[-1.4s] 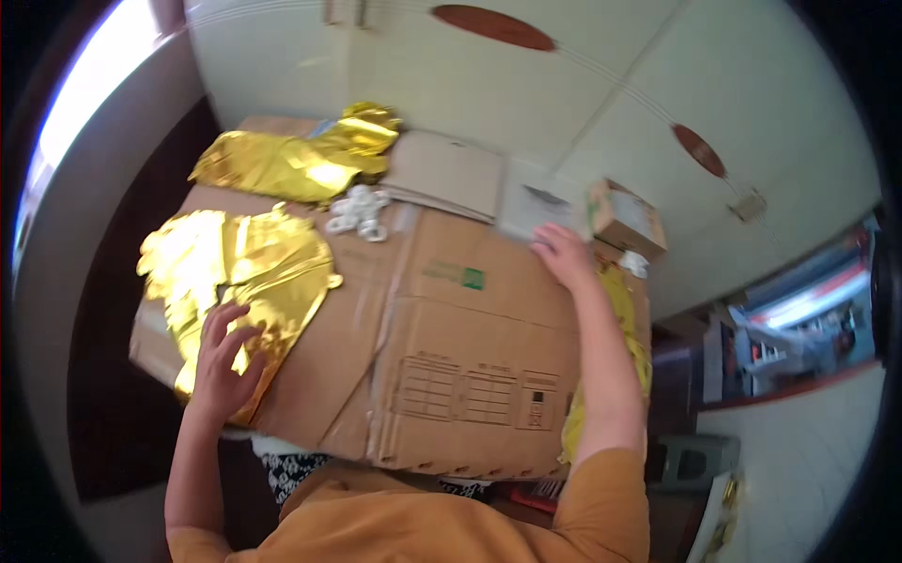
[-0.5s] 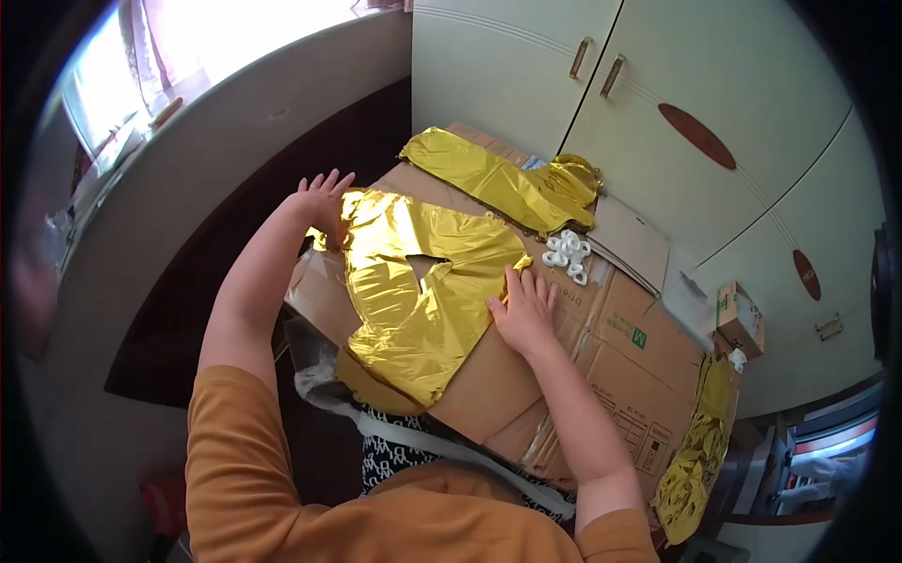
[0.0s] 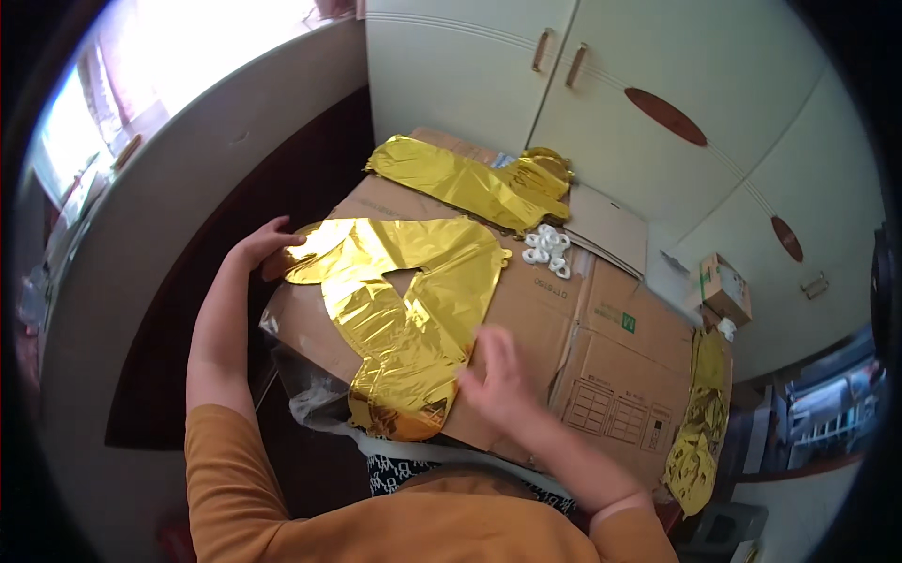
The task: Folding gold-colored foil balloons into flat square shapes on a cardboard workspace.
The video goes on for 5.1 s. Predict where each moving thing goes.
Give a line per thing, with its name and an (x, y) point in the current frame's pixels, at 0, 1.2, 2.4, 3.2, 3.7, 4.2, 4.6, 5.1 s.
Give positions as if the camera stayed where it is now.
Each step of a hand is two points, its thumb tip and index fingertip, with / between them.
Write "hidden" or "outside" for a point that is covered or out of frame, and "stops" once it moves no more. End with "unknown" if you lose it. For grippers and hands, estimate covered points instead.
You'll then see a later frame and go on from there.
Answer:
gold foil letter A balloon: (416, 296) (400, 296) (390, 266) (183, 185) (439, 248) (584, 343) (576, 366) (540, 332)
left hand: (299, 241)/(285, 217) (277, 280)/(263, 281) (348, 235)/(362, 238) (95, 137)/(101, 131) (498, 351)/(512, 324) (581, 432)/(601, 390) (519, 401)/(533, 359) (551, 370)/(573, 338)
right hand: (462, 369)/(477, 328) (462, 390)/(453, 393) (450, 371)/(455, 328) (422, 329)/(429, 286) (576, 271)/(530, 286) (641, 390)/(646, 379) (643, 405)/(659, 371) (633, 435)/(648, 399)

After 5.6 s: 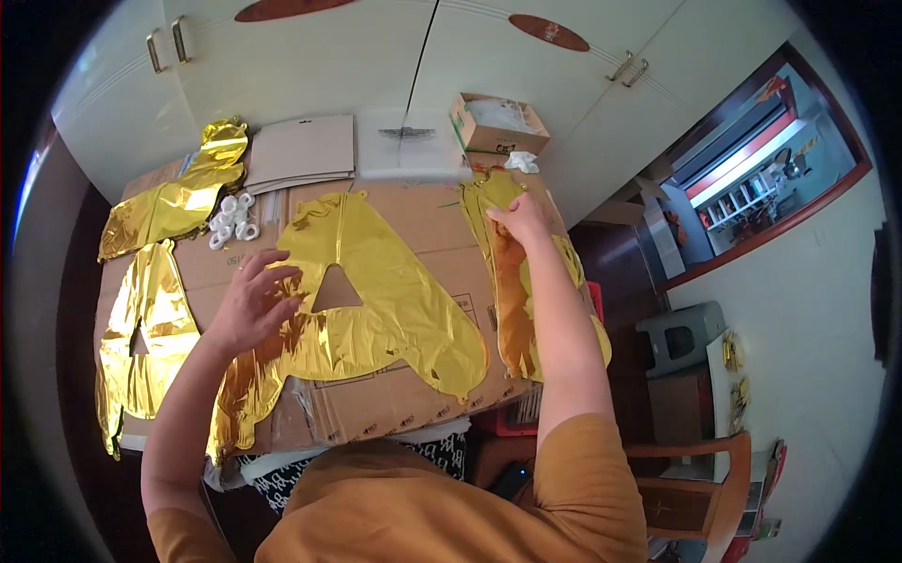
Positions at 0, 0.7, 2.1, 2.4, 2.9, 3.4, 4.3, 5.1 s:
gold foil letter balloon with rounded arms: (519, 274) (509, 279) (369, 263) (366, 289) stops
left hand: (292, 303)/(293, 270) (486, 232)/(491, 220) (361, 315)/(349, 282) (305, 348)/(283, 295) (328, 388)/(309, 341) (223, 193)/(221, 184) (219, 167)/(215, 163) (231, 174)/(222, 180)
right hand: (497, 208)/(513, 210) (503, 207)/(508, 213) (341, 171)/(347, 174) (323, 200)/(332, 199) (341, 224)/(348, 201) (328, 197)/(331, 183) (251, 179)/(250, 171) (250, 181)/(245, 171)

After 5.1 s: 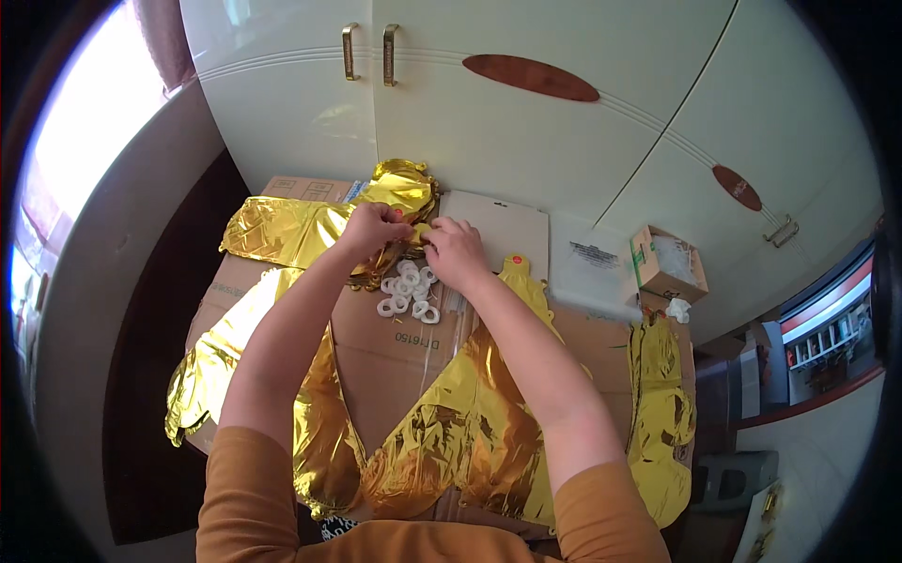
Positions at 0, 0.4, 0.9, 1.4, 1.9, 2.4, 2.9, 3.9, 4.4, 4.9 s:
gold foil letter L balloon: (331, 229) (317, 228) (244, 153) (101, 137) (463, 271) (722, 243) (508, 411) (516, 411) stops
left hand: (409, 228)/(395, 228) (384, 195)/(370, 177) (189, 97)/(189, 97) unknown
right hand: (429, 246)/(425, 231) (396, 243)/(399, 223) (387, 259)/(398, 226) (373, 197)/(401, 127) (604, 133)/(558, 67) (843, 338)/(852, 292) (534, 520)/(532, 512) (540, 505)/(541, 498) (537, 501)/(536, 493) (541, 505)/(542, 499)

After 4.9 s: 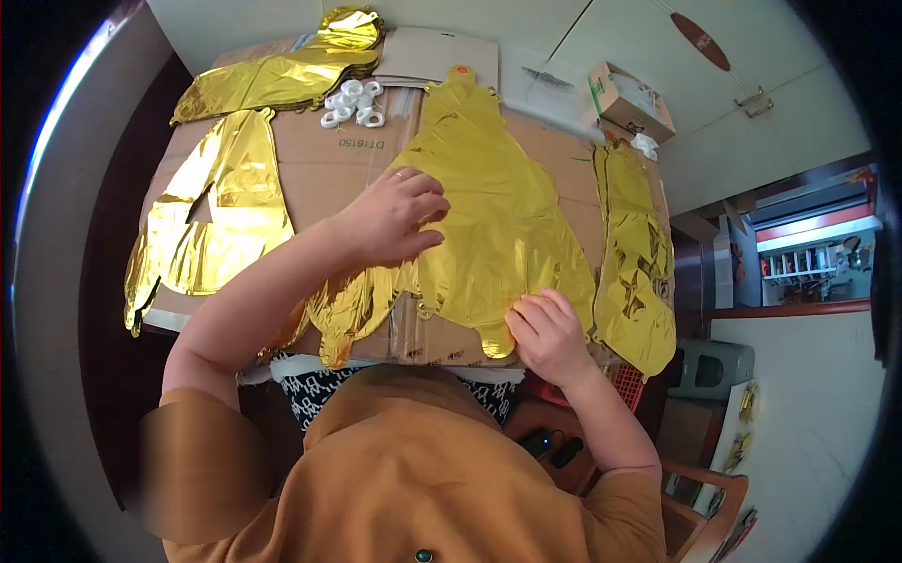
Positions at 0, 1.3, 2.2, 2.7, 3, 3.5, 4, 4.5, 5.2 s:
gold foil letter L balloon: (479, 218) (479, 218) (477, 219) (478, 221) (482, 220) (493, 204) stops
left hand: (435, 235)/(437, 212) (427, 251)/(440, 214) (428, 255)/(442, 215) (429, 267)/(445, 215) (431, 267)/(447, 214) (428, 266)/(446, 214) (424, 265)/(446, 214) (428, 262)/(447, 213) (490, 274)/(511, 254)
right hand: (515, 326)/(516, 316) (568, 320)/(602, 292) (564, 308)/(558, 294) (555, 300)/(563, 284) (448, 329)/(452, 293) (511, 292)/(511, 264) (505, 292)/(512, 255) (501, 298)/(510, 255) (497, 302)/(508, 258)

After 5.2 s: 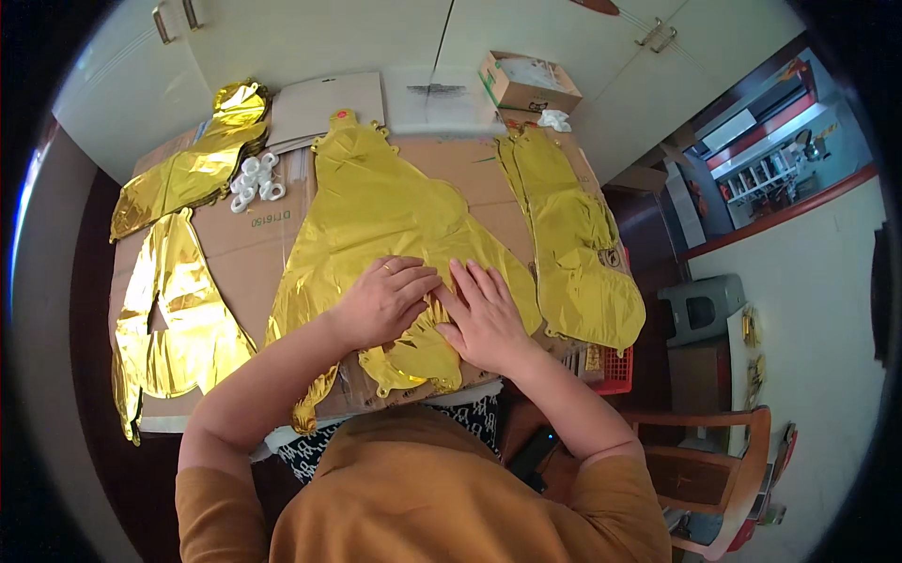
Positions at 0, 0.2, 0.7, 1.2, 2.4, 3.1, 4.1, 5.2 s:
gold foil letter balloon with rounded arms: (448, 200) (448, 200) (448, 200) (448, 200) (448, 200) (444, 199) (444, 197) (403, 214)
left hand: (424, 304)/(437, 279) (423, 308)/(436, 284) (422, 306)/(435, 283) (419, 304)/(432, 282) (422, 315)/(437, 290) (424, 307)/(433, 290) (371, 261)/(365, 220) (371, 259)/(364, 221)
right hand: (441, 328)/(439, 283) (447, 341)/(442, 297) (466, 384)/(453, 346) (459, 351)/(449, 327) (464, 365)/(453, 343) (452, 201)/(477, 189) (450, 202)/(459, 182) (432, 226)/(424, 204)

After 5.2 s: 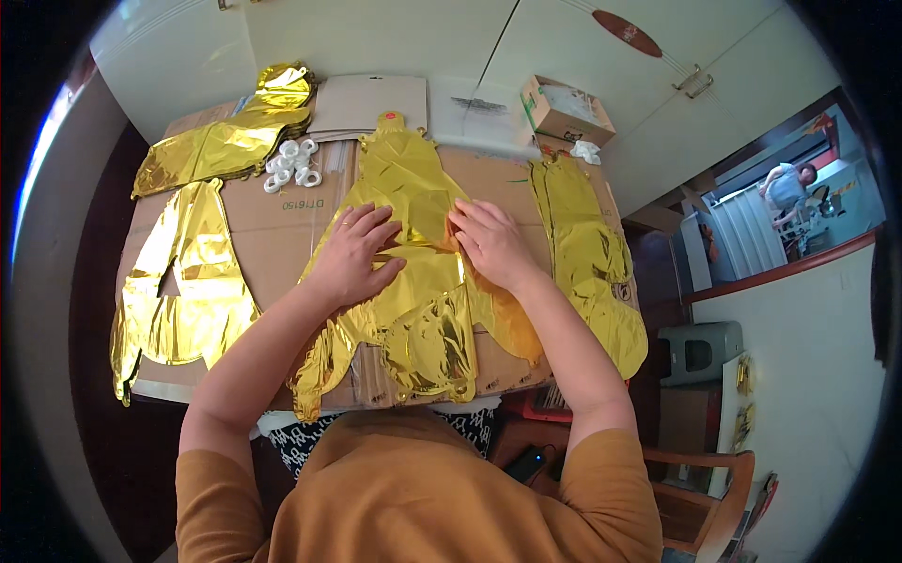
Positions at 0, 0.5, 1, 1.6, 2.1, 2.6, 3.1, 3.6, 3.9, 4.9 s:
left hand: (396, 261)/(395, 222) (396, 263)/(396, 223) (398, 237)/(402, 211) (430, 224)/(441, 208) (437, 227)/(446, 211) unknown
right hand: (459, 238)/(454, 215) (456, 237)/(454, 213) (453, 242)/(450, 213) (543, 189)/(572, 162) (557, 227)/(549, 212) (467, 266)/(455, 244) (469, 270)/(455, 250) stops

